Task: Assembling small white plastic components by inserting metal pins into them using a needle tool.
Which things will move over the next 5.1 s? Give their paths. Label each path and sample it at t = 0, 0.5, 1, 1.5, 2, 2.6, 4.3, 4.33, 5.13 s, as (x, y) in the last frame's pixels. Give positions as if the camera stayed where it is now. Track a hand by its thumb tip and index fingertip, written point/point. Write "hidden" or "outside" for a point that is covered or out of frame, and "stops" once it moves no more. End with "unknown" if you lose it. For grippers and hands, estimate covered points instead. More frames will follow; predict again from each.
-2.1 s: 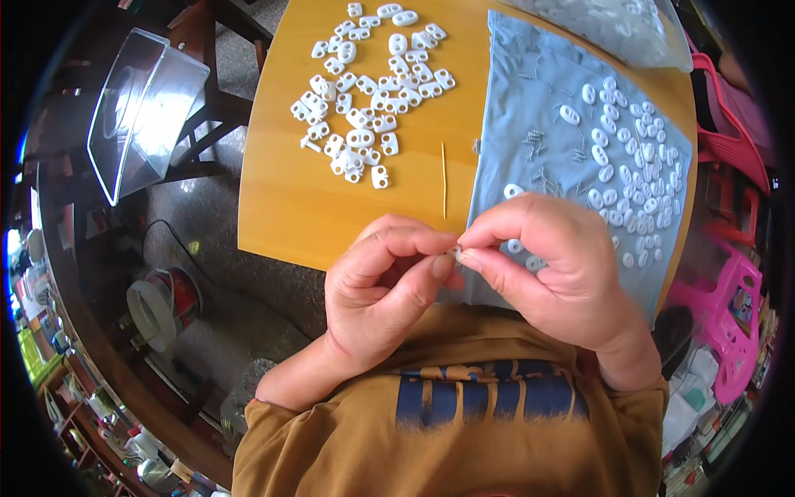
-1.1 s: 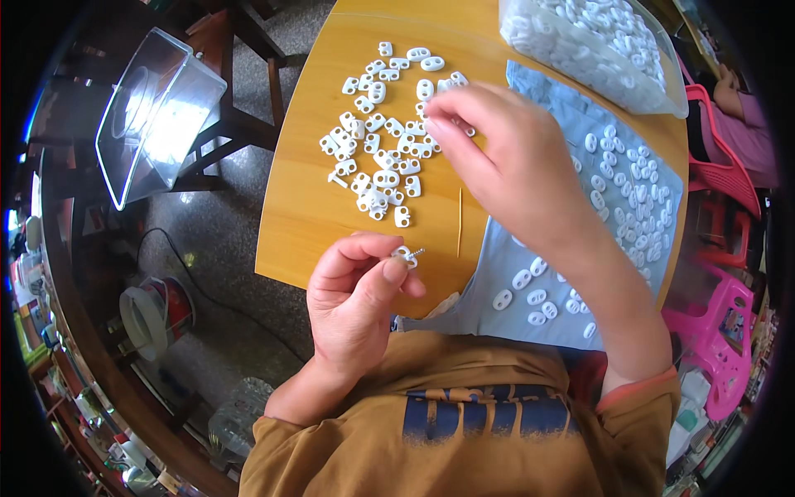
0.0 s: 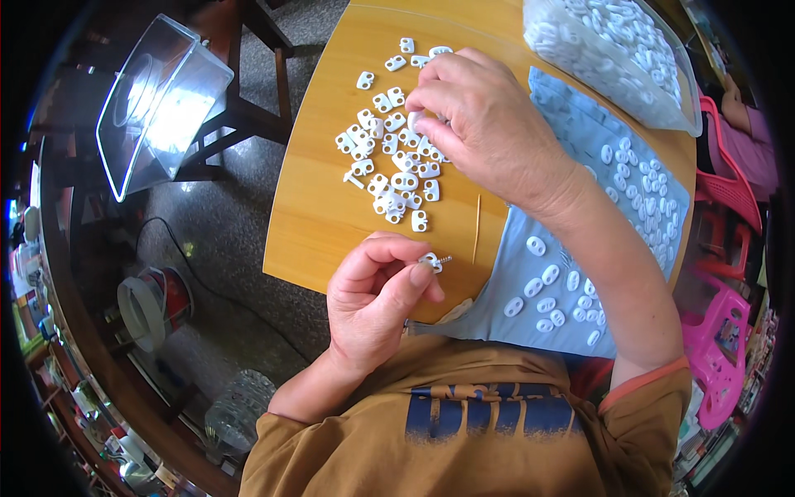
white two-hole plastic insert: (430, 263) (461, 284) (537, 318) (535, 313) (539, 311) (544, 321) (550, 329) (551, 329) (544, 336)
small metal spring: (445, 260) (476, 282) (548, 314) (544, 310) (548, 305) hidden hidden hidden hidden
white oval plastic housing: (416, 123) (520, 227) (561, 296) (560, 302) (550, 294) (551, 309) (557, 315) (557, 315) (547, 329)
left hand: (419, 272)/(417, 250) (449, 286)/(446, 260) (525, 320)/(527, 298) (524, 316)/(524, 292) (530, 319)/(531, 292) (529, 330)/(537, 279) (529, 348)/(548, 287) (529, 348)/(547, 288) (525, 353)/(537, 312)
right hand: (429, 118)/(427, 110) (535, 233)/(509, 196) (589, 304)/(565, 277) (567, 324)/(570, 289) (555, 315)/(562, 281) (555, 327)/(571, 302) (554, 341)/(569, 298) (554, 342)/(570, 300) (543, 344)/(555, 317)

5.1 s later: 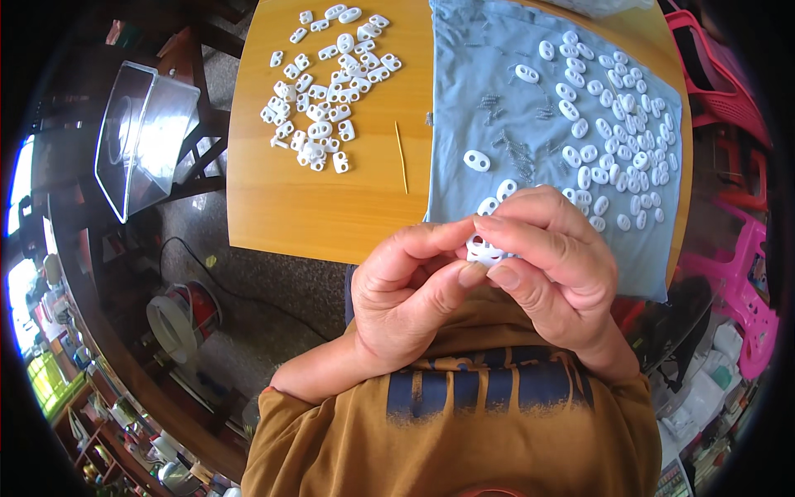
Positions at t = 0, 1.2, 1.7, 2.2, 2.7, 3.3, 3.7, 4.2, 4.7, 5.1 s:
small metal spring: (429, 119) (429, 119) (429, 119) (429, 119) (429, 119) (429, 119) (429, 119) (448, 134) (473, 156) (499, 180)
right hand: (488, 266)/(481, 223) (521, 253)/(519, 211) (502, 232)/(490, 201) (485, 237)/(472, 211) (488, 243)/(476, 218) (479, 251)/(472, 222) (476, 253)/(468, 224) (483, 254)/(475, 225) (508, 213)/(498, 186) (508, 199)/(485, 182)

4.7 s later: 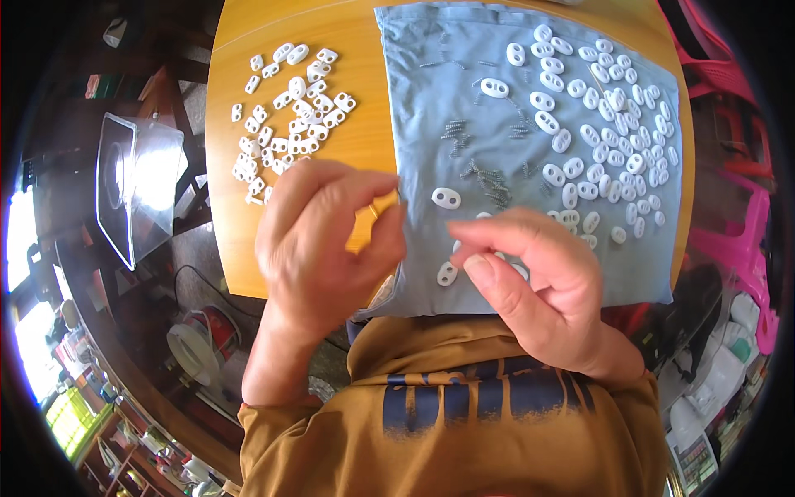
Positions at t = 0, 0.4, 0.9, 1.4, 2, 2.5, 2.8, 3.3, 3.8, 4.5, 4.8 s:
small metal spring: (423, 215) (447, 251) (449, 269) (451, 285) (460, 348) (457, 410) hidden hidden hidden hidden (456, 424)
left hand: (380, 204)/(384, 182) (424, 242)/(431, 228) (442, 268)/(458, 251) (440, 277)/(445, 264) (448, 318)/(451, 318) (437, 376)/(449, 385) (420, 396)/(434, 403) (433, 384)/(439, 393) (434, 374)/(436, 387) (430, 379)/(438, 394) (442, 379)/(438, 381)
right hand: (472, 267)/(459, 241) (466, 261)/(445, 237) (487, 258)/(461, 267) (471, 270)/(449, 269) (475, 322)/(456, 321) (466, 382)/(451, 376) (447, 399)/(439, 392) (449, 398)/(438, 389) (444, 389)/(437, 383) (455, 395)/(454, 389) (465, 401)/(474, 401)

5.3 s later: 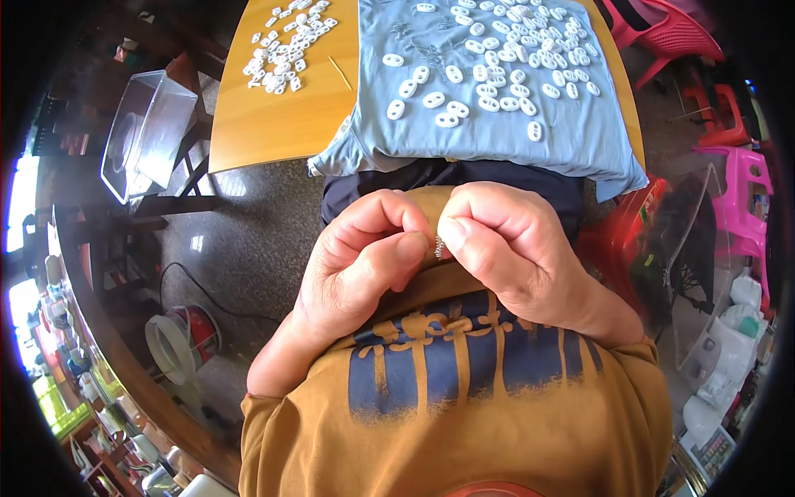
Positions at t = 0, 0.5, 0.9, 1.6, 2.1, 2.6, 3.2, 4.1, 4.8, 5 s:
small metal spring: (439, 248) (435, 246) (428, 238) (440, 236) (443, 238) (436, 237) (432, 235) (435, 223) (428, 235) (429, 239)
small metal spring: hidden hidden hidden (376, 175) (396, 198) (364, 106) (344, 49) stops
left hand: (419, 238)/(421, 241) (431, 258)/(417, 250) (411, 233)/(413, 239) (367, 185)/(368, 189) (389, 203)/(378, 201) (326, 95)/(322, 99) (337, 57)/(333, 61) (427, 231)/(416, 223) (417, 246)/(410, 240) (418, 249)/(411, 244)
right hand: (450, 228)/(460, 248) (441, 238)/(456, 240) (443, 235)/(442, 229) (448, 220)/(448, 229) (448, 222)/(449, 236) (442, 219)/(450, 237) (439, 221)/(448, 235) (446, 211)/(448, 213) (445, 236)/(444, 226) (443, 239)/(448, 233)

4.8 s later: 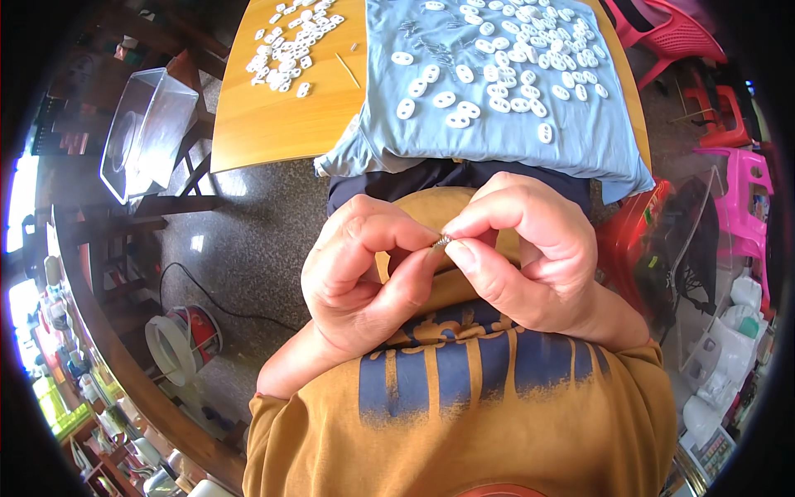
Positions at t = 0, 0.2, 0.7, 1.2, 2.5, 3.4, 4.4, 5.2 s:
small metal spring: (445, 240) (446, 244) (452, 255) (453, 243) (425, 189) (417, 126) hidden (396, 113)
left hand: (431, 251)/(426, 245) (432, 254)/(427, 249) (440, 259)/(436, 250) (441, 253)/(438, 245) (326, 110)/(322, 109) (347, 82)/(347, 59) (387, 127)/(384, 88) (259, 70)/(258, 65)
right hand: (462, 241)/(463, 232) (460, 244)/(467, 239) (461, 248)/(470, 251) (465, 239)/(470, 238) (435, 185)/(440, 190) (429, 127)/(429, 123) (403, 96)/(398, 106) (406, 109)/(397, 110)

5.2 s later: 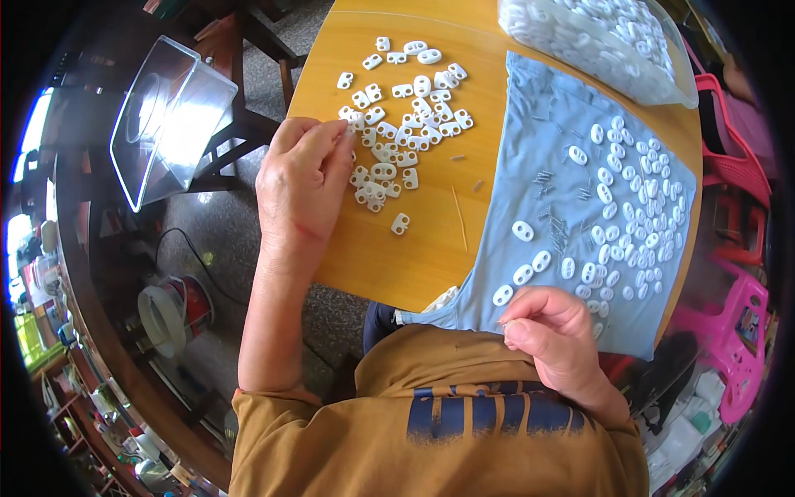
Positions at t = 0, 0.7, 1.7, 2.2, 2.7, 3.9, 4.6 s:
small metal spring: (502, 324) (504, 296) (508, 306) (510, 311) (512, 316) (497, 303) (396, 259)
white two-hole plastic insert: (352, 125) (489, 297) (496, 305) (501, 311) (496, 313) (484, 302) (383, 260)
left hand: (341, 143)/(339, 130) (475, 303)/(491, 279) (482, 312)/(497, 294) (486, 318)/(500, 299) (485, 332)/(491, 294) (472, 317)/(480, 288) (378, 276)/(370, 249)
right hand: (512, 326)/(503, 321) (518, 302)/(504, 294) (513, 309)/(514, 305) (509, 314)/(514, 311) (515, 318)/(517, 311) (497, 313)/(501, 287) (394, 234)/(378, 199)

